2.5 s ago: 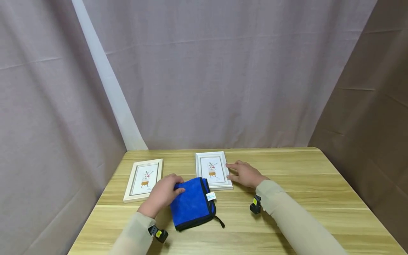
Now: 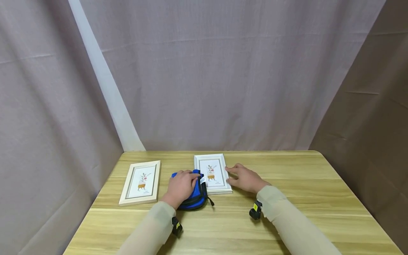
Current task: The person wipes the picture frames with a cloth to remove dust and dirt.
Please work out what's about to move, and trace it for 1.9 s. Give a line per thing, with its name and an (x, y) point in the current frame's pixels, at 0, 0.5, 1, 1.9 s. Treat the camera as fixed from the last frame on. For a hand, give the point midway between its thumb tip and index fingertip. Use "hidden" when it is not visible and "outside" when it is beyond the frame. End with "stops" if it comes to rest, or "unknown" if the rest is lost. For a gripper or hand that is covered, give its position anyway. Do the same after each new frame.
blue cloth with black trim: (189, 190) (189, 185) (188, 180) (188, 172)
left hand: (205, 176) (205, 172) (205, 168) (205, 162)

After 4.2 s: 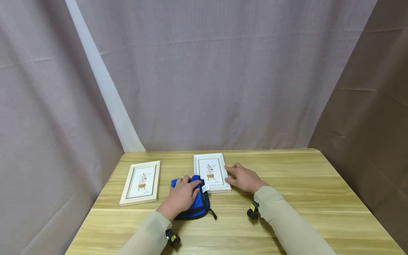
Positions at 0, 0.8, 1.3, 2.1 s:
blue cloth with black trim: (190, 198) (191, 210) (209, 229) (212, 230)
left hand: (207, 184) (215, 205) (237, 230) (206, 194)

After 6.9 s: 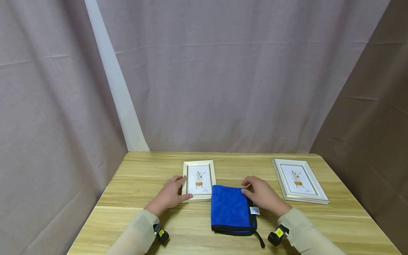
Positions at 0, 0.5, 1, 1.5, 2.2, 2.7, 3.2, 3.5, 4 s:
blue cloth with black trim: (233, 210) (232, 210) (232, 209) (230, 205) (228, 193) (226, 184) (224, 175) stops
right hand: (248, 187) (223, 200) (219, 200) (218, 194) (218, 183) (217, 174) (216, 168) stops

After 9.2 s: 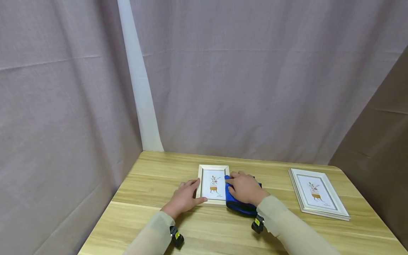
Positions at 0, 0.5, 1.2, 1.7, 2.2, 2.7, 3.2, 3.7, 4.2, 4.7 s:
blue cloth with black trim: (244, 196) (246, 206) (250, 215) (251, 215) (246, 213) (244, 211) (245, 211) (243, 208) (241, 205) (239, 196)
right hand: (233, 183) (235, 192) (237, 203) (236, 205) (232, 203) (229, 199) (231, 200) (231, 196) (229, 191) (228, 183)

